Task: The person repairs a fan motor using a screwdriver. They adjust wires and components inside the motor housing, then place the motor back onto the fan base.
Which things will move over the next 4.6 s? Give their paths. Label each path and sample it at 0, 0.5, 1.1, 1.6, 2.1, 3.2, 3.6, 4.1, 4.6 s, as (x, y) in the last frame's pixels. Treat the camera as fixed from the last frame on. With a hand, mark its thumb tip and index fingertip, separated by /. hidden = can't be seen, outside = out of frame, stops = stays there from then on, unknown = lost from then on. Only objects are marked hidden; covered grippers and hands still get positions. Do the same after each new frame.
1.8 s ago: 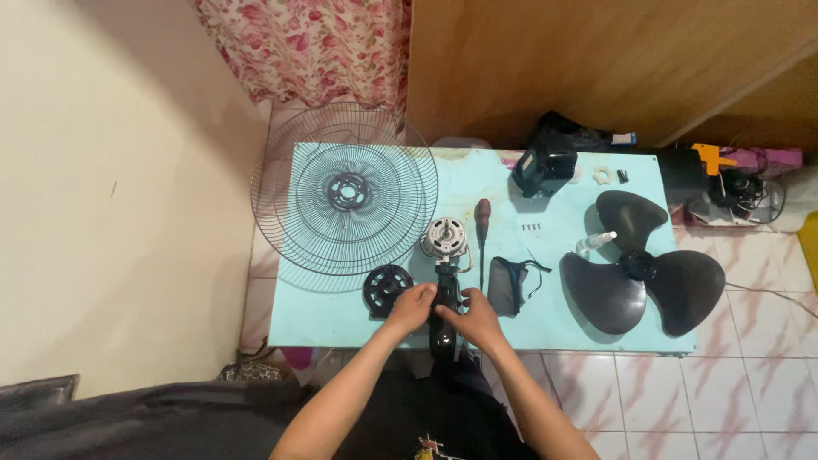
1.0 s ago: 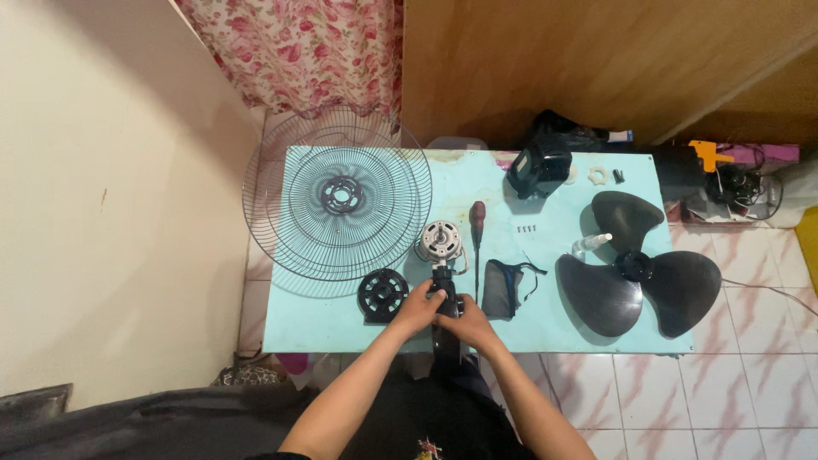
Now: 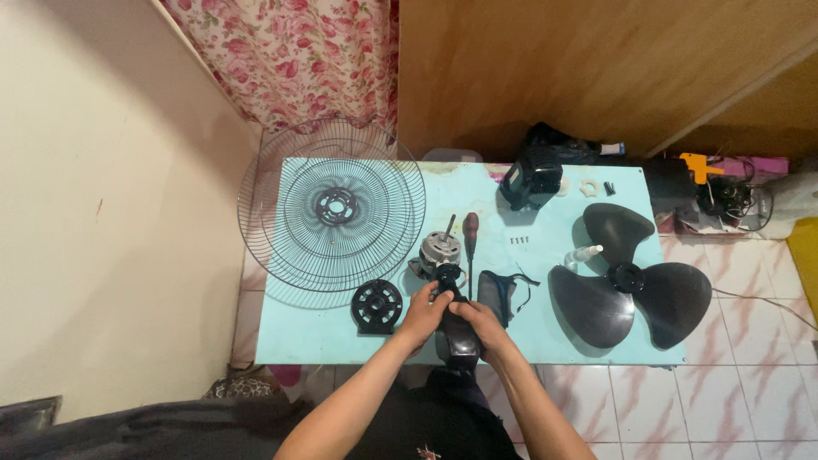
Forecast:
left hand: (448, 294)/(437, 284) (459, 280)/(459, 294) (474, 292)/(436, 274) (467, 302)/(462, 291) (459, 289)/(437, 283) (452, 292)/(440, 261) (440, 289)/(442, 259) (456, 289)/(447, 258) (454, 291)/(442, 259)
right hand: (455, 305)/(449, 310) (450, 326)/(451, 305) (447, 337)/(452, 303) (480, 340)/(455, 310) (458, 330)/(455, 288) (435, 304)/(434, 271) (435, 303)/(432, 288) (443, 316)/(441, 287) (468, 241)/(479, 240)

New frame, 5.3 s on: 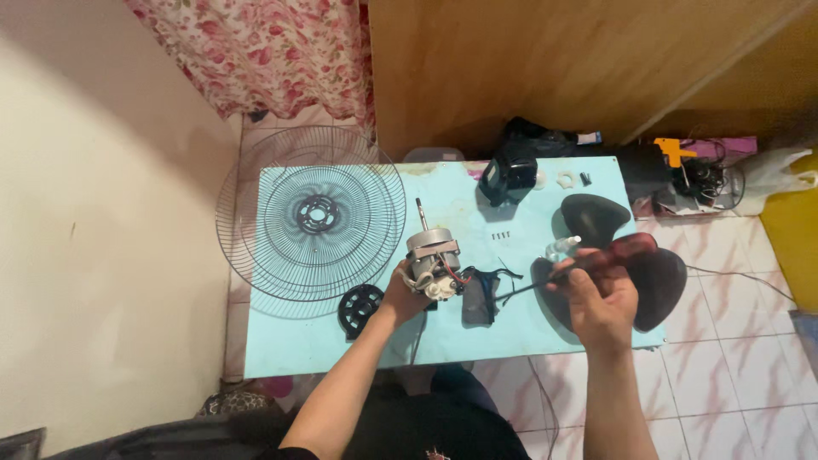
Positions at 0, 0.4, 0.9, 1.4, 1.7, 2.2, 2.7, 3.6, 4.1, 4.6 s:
fan motor on black stand: (433, 264) (433, 267) (430, 267) (425, 263) (428, 265) (444, 280) stops
red-handled screwdriver: (591, 262) (575, 288) (559, 282) (527, 277) (524, 278) (521, 291) (516, 309) (498, 280) (485, 262) (485, 256)
left hand: (447, 291)/(434, 258) (445, 290)/(439, 269) (443, 292)/(429, 270) (440, 289)/(420, 267) (420, 305)/(381, 275) (451, 312)/(457, 294) (439, 312)/(455, 298) (460, 305)/(456, 299) stops
right hand: (575, 272)/(581, 251) (544, 291)/(564, 266) (531, 280)/(542, 258) (501, 280)/(507, 257) (497, 280)/(501, 257) (494, 285)/(546, 245) (489, 293)/(521, 269) (474, 282)/(503, 245) (471, 282)/(467, 276) (465, 282)/(464, 277)

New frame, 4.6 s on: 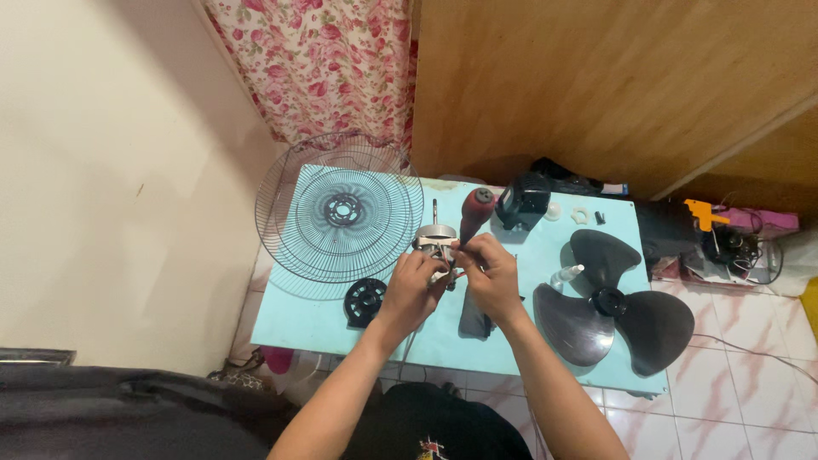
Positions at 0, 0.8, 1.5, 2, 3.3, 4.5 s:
red-handled screwdriver: (472, 224) (489, 222) (489, 246) (462, 276) (459, 269) (459, 269)
left hand: (447, 280)/(445, 271) (450, 281)/(447, 274) (446, 276)/(440, 270) (451, 280)/(440, 270) (446, 280)/(443, 272) (429, 276)/(437, 262)
right hand: (456, 255)/(455, 251) (462, 253)/(457, 241) (479, 276)/(481, 276) (454, 307)/(464, 297) (448, 288)/(456, 278) (503, 275)/(505, 276)

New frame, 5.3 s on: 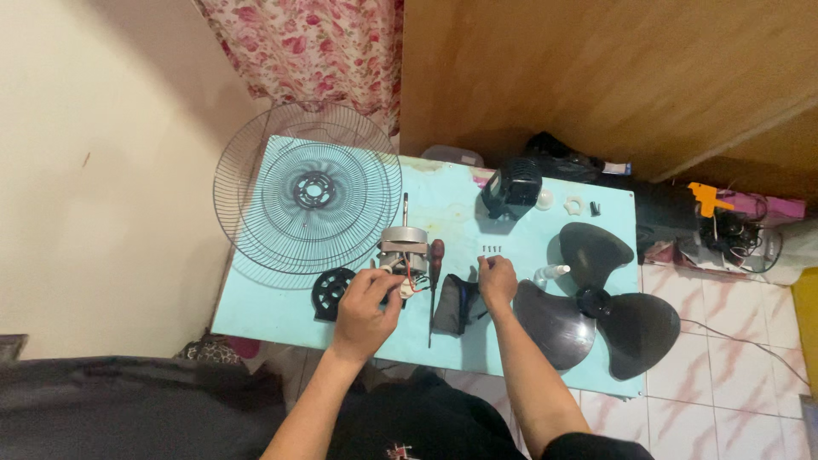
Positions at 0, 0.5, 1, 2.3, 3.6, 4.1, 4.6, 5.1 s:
red-handled screwdriver: (436, 270) (438, 273) (464, 265) (413, 452) (422, 433) (430, 425) (425, 452) (397, 450)
left hand: (397, 290)/(398, 277) (399, 290)/(393, 278) (402, 294)/(399, 281) (406, 272)/(401, 261) (408, 270)/(402, 259) (411, 258)/(406, 246) (410, 254)/(404, 243) (406, 247)/(401, 239)
right hand: (477, 259)/(484, 265) (436, 289)/(445, 288) (468, 282)/(467, 281) (421, 356)/(423, 342) (410, 344)/(429, 342) (421, 381)/(446, 324) (427, 360)/(461, 366) (404, 388)/(419, 377)

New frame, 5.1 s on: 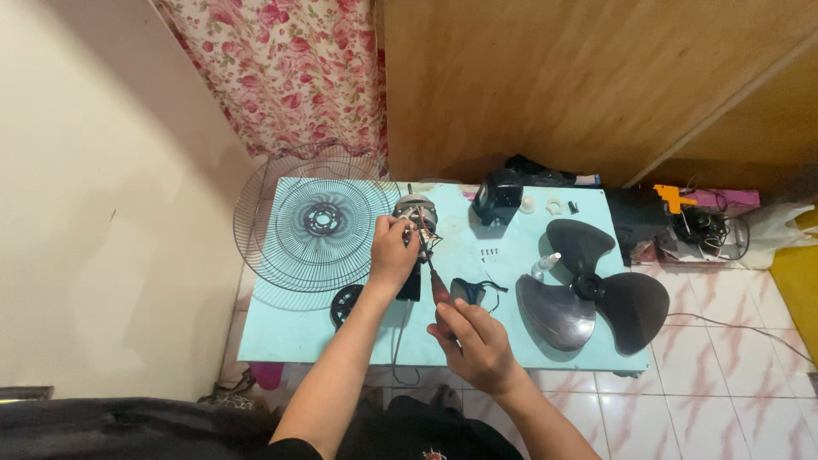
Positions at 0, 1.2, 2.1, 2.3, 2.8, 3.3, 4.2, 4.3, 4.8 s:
red-handled screwdriver: (440, 291) (445, 284) (445, 282) stops
right hand: (432, 329)/(443, 308) (448, 314)/(454, 305) (442, 315)/(453, 301) (450, 314)/(455, 301) (447, 311)/(458, 300) (438, 320)/(449, 303) (452, 314)/(455, 302) (446, 318)/(455, 302) (450, 311)/(461, 296)

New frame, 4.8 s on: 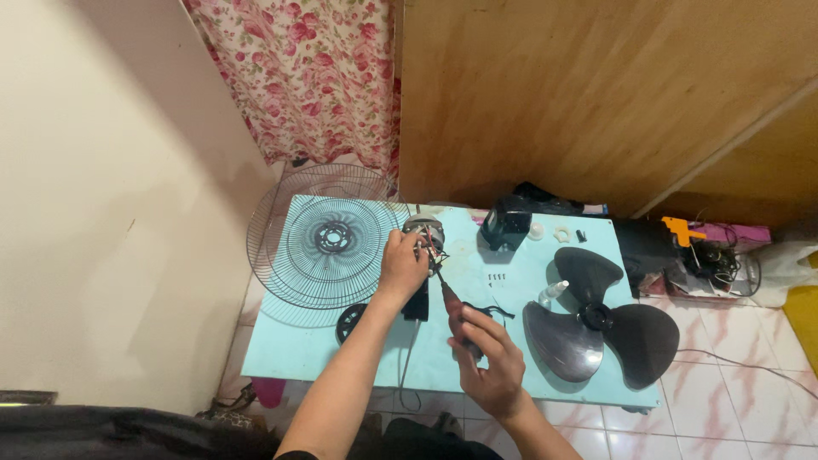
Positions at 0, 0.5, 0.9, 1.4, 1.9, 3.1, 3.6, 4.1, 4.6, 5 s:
red-handled screwdriver: (451, 300) (456, 304) (468, 311) (460, 306) (445, 309) (442, 313) (442, 313) (442, 313) (442, 313) (444, 306)
small dark screw: hidden hidden hidden hidden hidden hidden (463, 260) (480, 298) (478, 294) hidden
left hand: (423, 250)/(422, 241) (422, 251)/(421, 241) (421, 250)/(421, 242) (420, 253)/(419, 241) (423, 254)/(418, 246) (421, 256)/(419, 248) (420, 257)/(416, 249) (417, 255)/(412, 248) (418, 257)/(412, 249) (432, 267)/(413, 247)
right hand: (455, 336)/(467, 322) (451, 343)/(459, 330) (472, 341)/(489, 333) (453, 322)/(463, 318) (442, 338)/(440, 327) (427, 249)/(432, 250) (461, 261)/(466, 263) (476, 299)/(482, 302) (473, 296)/(475, 298) (440, 319)/(451, 324)

